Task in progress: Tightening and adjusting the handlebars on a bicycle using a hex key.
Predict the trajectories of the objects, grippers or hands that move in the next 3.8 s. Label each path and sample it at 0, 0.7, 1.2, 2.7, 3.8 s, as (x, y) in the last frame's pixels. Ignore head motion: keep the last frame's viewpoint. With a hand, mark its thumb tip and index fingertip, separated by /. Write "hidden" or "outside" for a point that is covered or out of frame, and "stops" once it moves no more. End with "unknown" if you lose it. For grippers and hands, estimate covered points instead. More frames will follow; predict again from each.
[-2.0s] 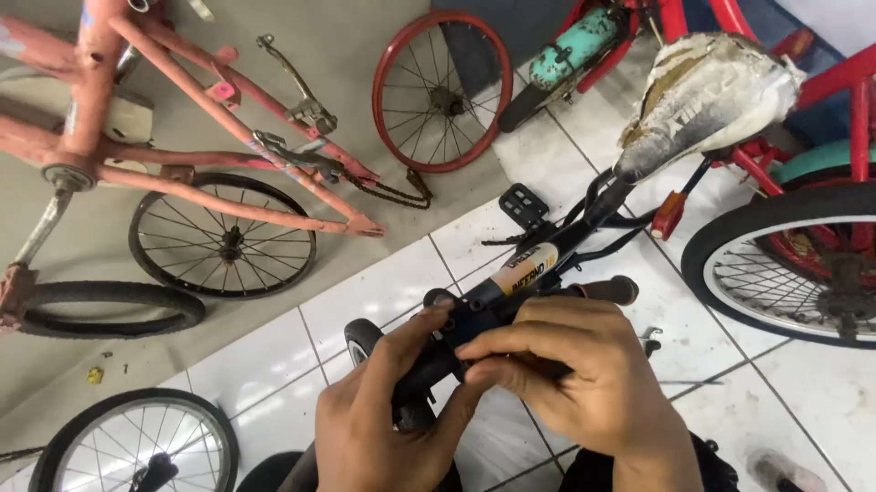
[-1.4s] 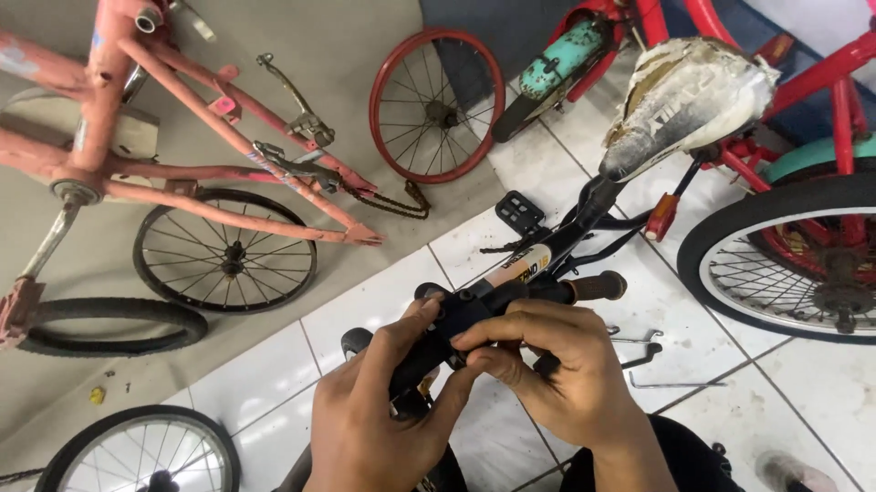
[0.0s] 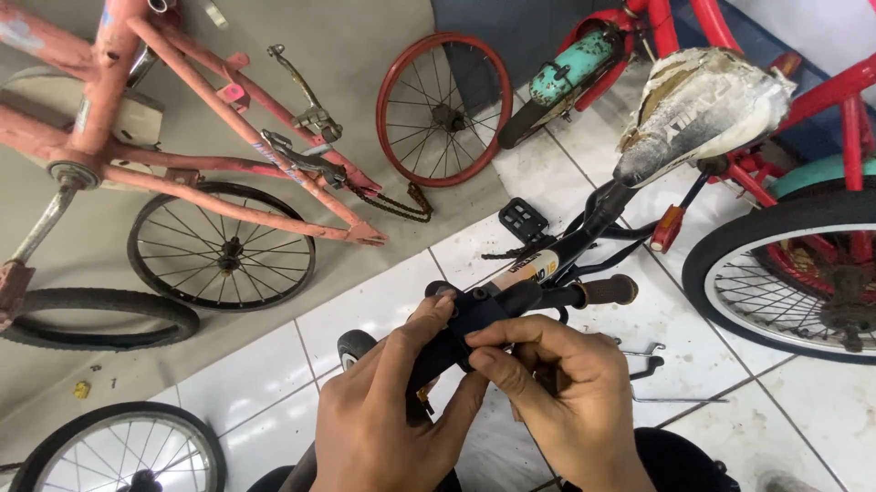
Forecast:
left hand: (480, 365)/(445, 306) (483, 365)/(444, 307) (482, 368)/(445, 309) (499, 363)/(451, 307) (499, 361)/(445, 249)
right hand: (475, 354)/(472, 344) (482, 358)/(479, 336) (494, 358)/(467, 342) (508, 390)/(507, 318) (513, 334)/(506, 316)

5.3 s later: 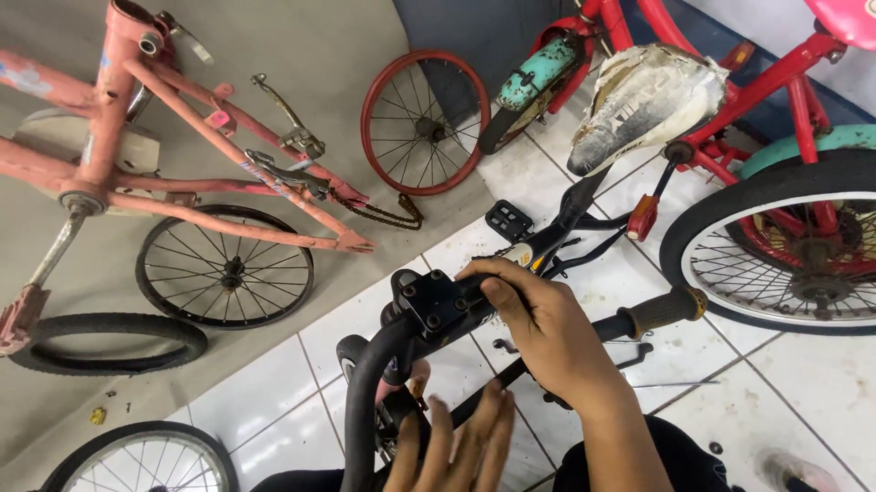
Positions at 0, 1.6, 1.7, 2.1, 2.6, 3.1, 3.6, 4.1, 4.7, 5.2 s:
dark handlebar with orange grips: (400, 332) (387, 322) (390, 323) (395, 328) (435, 307) (416, 278) (418, 270) (420, 282) (416, 285) (414, 289)
right hand: (487, 281)/(458, 281) (558, 349)/(451, 297) (561, 338)/(447, 299) (561, 338)/(452, 275) (526, 285)/(515, 292) (473, 288)/(458, 253) (464, 286)/(458, 272) (458, 283)/(460, 276) (453, 267)/(430, 269) (449, 277)/(441, 272)

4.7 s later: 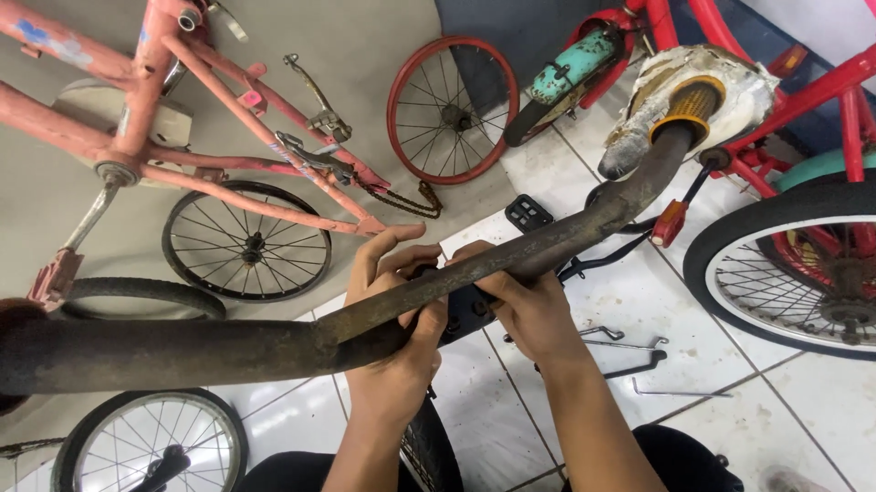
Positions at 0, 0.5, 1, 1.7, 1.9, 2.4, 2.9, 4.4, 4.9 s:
left hand: (437, 287)/(440, 304) (441, 290)/(423, 320) (437, 290)/(412, 329) (439, 286)/(418, 323) (440, 287)/(416, 326) (441, 292)/(424, 325) (441, 289)/(418, 324) (486, 347)/(440, 281) (487, 328)/(444, 261)
right hand: (477, 268)/(453, 267) (473, 277)/(464, 271) (486, 262)/(459, 258) (498, 259)/(455, 258) (494, 262)/(470, 258) (472, 277)/(458, 272) (468, 275)/(466, 273) (495, 302)/(479, 289) (498, 301)/(475, 299)

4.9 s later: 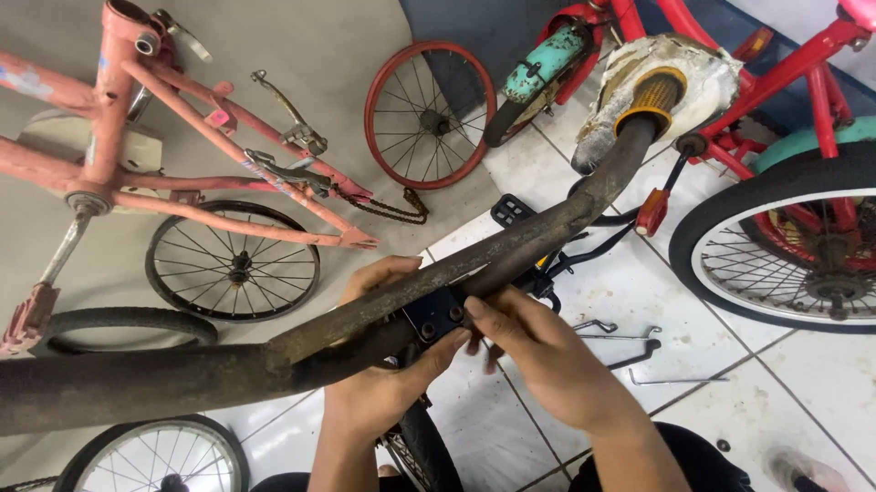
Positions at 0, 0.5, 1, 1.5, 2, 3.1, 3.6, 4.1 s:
right hand: (474, 306)/(454, 305) (480, 316)/(453, 299) (461, 317)/(446, 301) (456, 316)/(446, 298) (466, 308)/(447, 302) (453, 321)/(452, 300) (450, 327)/(449, 299) (472, 312)/(443, 306)

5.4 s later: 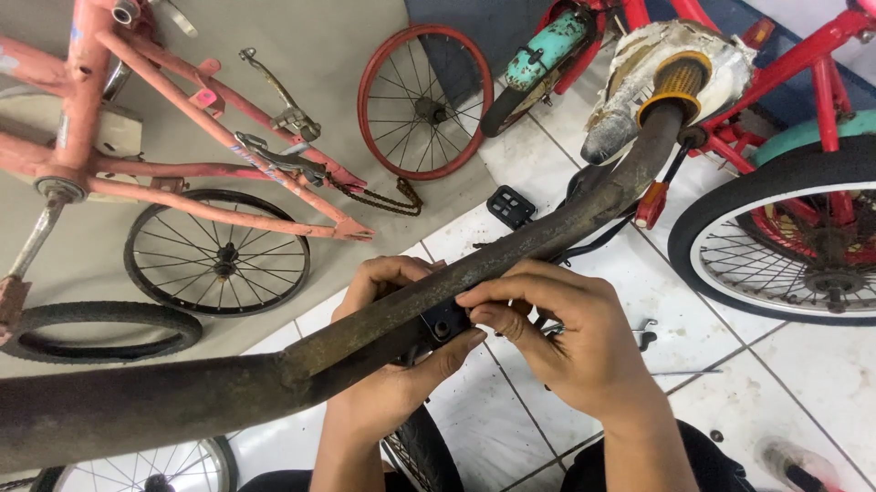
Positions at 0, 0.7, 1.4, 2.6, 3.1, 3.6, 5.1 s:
dark handlebar with orange grips: (422, 294) (420, 295) (420, 291) (426, 297) (426, 296) (423, 291) (427, 257)
stem clamp bolt: (469, 312) (467, 309) (463, 306) (447, 321) (441, 323) (447, 319) (497, 317)
left hand: (478, 331)/(424, 285) (477, 330)/(426, 283) (474, 332)/(422, 284) (463, 336)/(423, 287) (460, 334)/(424, 287) (456, 334)/(420, 285) (484, 331)/(447, 293)
right hand: (474, 312)/(463, 300) (468, 312)/(471, 302) (457, 319)/(461, 297) (441, 332)/(441, 315) (429, 339)/(439, 317) (425, 335)/(442, 313) (625, 378)/(606, 339)

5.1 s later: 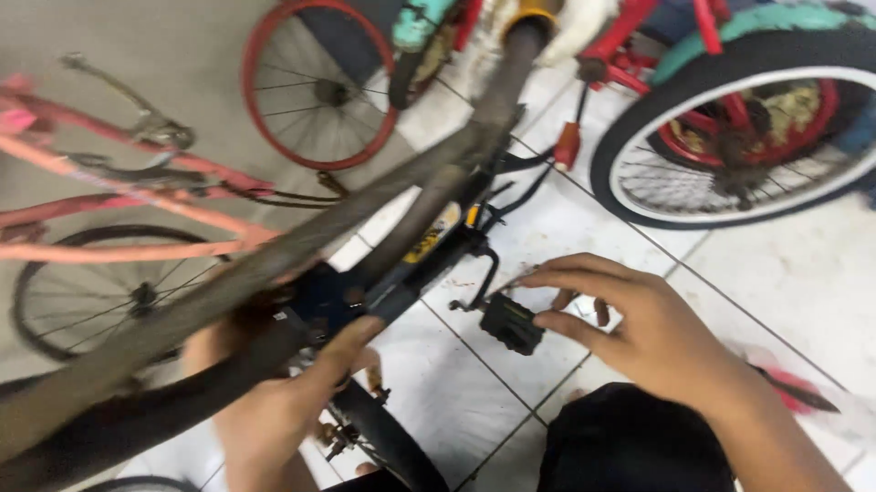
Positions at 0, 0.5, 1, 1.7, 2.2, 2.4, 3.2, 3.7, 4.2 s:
dark handlebar with orange grips: (294, 253) hidden hidden (351, 263) (338, 299) (336, 306) (332, 291) stops
silver hex key: (555, 322) (555, 322) (699, 256) (510, 299) (415, 285) (414, 289) (406, 289) (424, 278) (418, 272)
stem clamp bolt: (355, 295) (355, 295) (355, 295) (355, 295) (355, 295) (355, 295) (392, 301) (375, 305) (388, 301)
right hand: (541, 324)/(516, 289) (639, 344)/(632, 330) (612, 317)/(610, 309) (546, 298)/(510, 284) (398, 286)/(393, 266) (395, 293)/(383, 269) (413, 304)/(400, 283) (413, 285)/(400, 256) (413, 272)/(397, 255)

